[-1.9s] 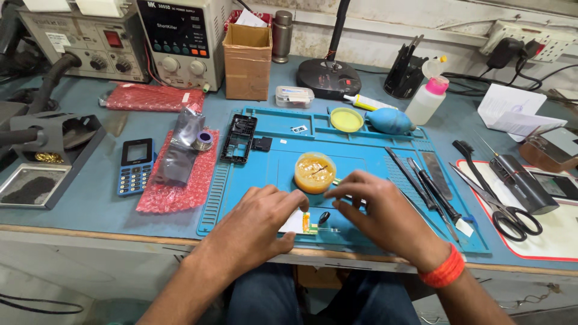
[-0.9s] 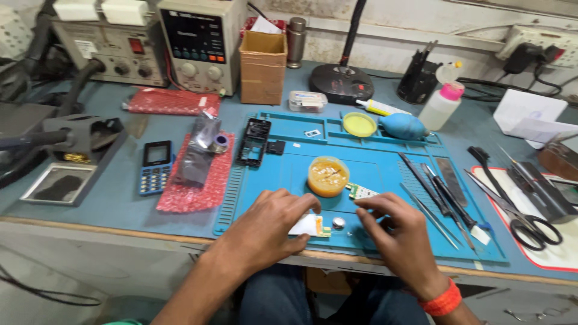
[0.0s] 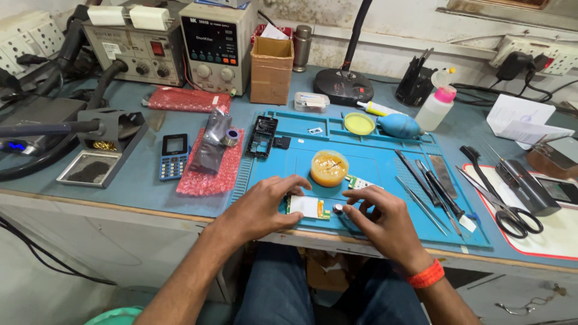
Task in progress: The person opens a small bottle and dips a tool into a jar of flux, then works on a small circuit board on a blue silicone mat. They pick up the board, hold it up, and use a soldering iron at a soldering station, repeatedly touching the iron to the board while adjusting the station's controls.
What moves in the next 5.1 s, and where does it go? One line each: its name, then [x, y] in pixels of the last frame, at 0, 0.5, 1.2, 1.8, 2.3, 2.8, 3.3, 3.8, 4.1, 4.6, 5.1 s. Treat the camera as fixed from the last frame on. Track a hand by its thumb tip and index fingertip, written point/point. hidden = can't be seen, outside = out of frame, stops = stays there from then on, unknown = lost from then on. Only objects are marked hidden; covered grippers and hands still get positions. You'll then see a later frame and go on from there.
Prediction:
left hand: [299, 216]/[305, 186] [303, 215]/[304, 191] [312, 210]/[301, 189] [312, 206]/[298, 192] [249, 175]/[246, 173] [36, 149]/[18, 150] [44, 146]/[32, 154] [46, 146]/[30, 150] [49, 149]/[41, 153] [56, 154]/[53, 158] [57, 153]/[53, 158]
right hand: [346, 208]/[343, 194] [337, 216]/[340, 193] [342, 212]/[343, 192] [342, 212]/[343, 193] [344, 212]/[344, 193] [345, 213]/[345, 197] [360, 210]/[361, 196] [158, 218]/[152, 205] [75, 194]/[62, 177] [86, 189]/[79, 175] [87, 191]/[80, 177]

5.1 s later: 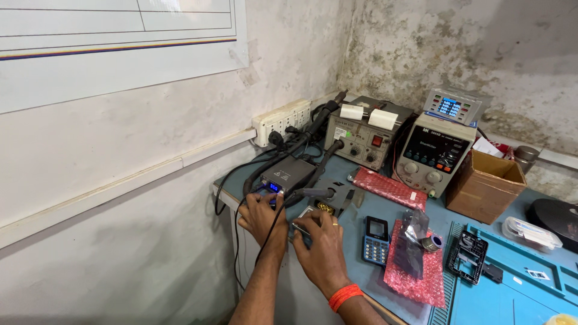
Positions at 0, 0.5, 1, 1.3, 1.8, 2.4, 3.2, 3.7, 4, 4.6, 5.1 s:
dark grey soldering iron: [312, 192] [312, 192] [312, 192] [312, 192] [312, 192] [300, 179] [355, 248] [362, 228] [363, 225] [364, 230] [365, 232]
left hand: [282, 195]/[276, 196] [283, 194]/[276, 198] [283, 194]/[275, 196] [284, 194]/[276, 196] [308, 203]/[291, 183] [305, 182]/[300, 175] [362, 305]/[336, 256] outside/[362, 280] outside/[362, 282] outside/[362, 282] outside/[362, 281]
right hand: [297, 235]/[296, 222] [299, 234]/[298, 222] [299, 234]/[299, 223] [299, 234]/[299, 223] [322, 221]/[334, 206] [364, 230]/[372, 217] [341, 245]/[345, 237] [350, 222]/[348, 229] [352, 219]/[349, 230] [352, 229]/[350, 225] [357, 230]/[353, 227]

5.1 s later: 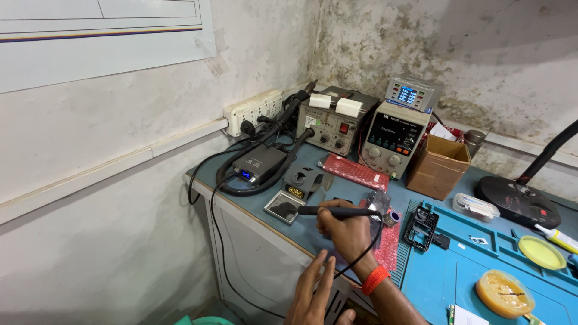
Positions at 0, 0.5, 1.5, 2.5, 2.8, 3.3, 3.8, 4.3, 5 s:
dark grey soldering iron: [331, 211] [331, 207] [329, 216] [412, 286] hidden hidden hidden [355, 239] [349, 236]
left hand: [348, 304]/[329, 257] [346, 304]/[327, 257] [344, 304]/[325, 260] [345, 321]/[349, 302] [353, 323]/[357, 302] outside/[358, 314] outside/[355, 315] [321, 290]/[322, 268] [254, 194]/[246, 183]
right hand: [324, 210]/[321, 208] [324, 203]/[321, 205] [319, 223]/[314, 210] [459, 289]/[441, 271] unknown

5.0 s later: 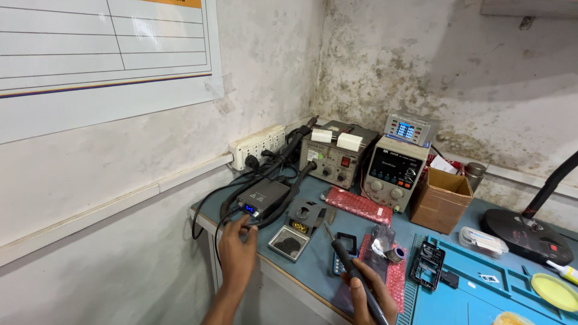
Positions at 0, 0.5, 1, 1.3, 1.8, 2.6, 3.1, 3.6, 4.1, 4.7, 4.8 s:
dark grey soldering iron: [354, 273] [315, 261] [316, 259] [316, 259] [316, 260] [316, 261] [316, 262] [316, 261] stops
left hand: [257, 229]/[250, 217] [261, 216]/[253, 215] [260, 212]/[253, 212] stops
right hand: [356, 280]/[357, 264] [310, 261]/[316, 251] [311, 260]/[316, 251] [311, 259]/[316, 251] [310, 260]/[315, 251] [309, 260]/[315, 251] [309, 259]/[315, 250] [308, 261]/[314, 248] [304, 262]/[310, 248] stops

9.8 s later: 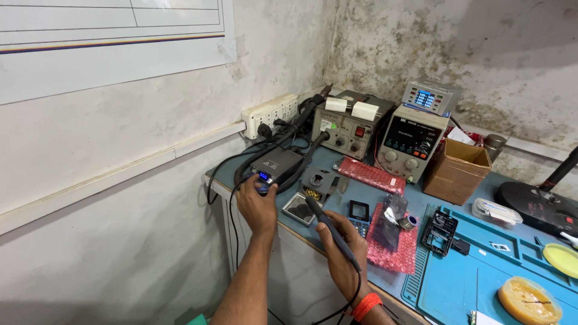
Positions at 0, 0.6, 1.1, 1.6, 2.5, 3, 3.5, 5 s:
dark grey soldering iron: [328, 224] [328, 224] [327, 225] [330, 229] [336, 232] [338, 231] [337, 231] [343, 232]
right hand: [321, 226]/[327, 214] [320, 225]/[327, 214] [320, 226]/[326, 215] [328, 227]/[328, 222] [332, 225]/[330, 227] [336, 224]/[333, 228] [336, 226]/[333, 228] [340, 223]/[337, 226]

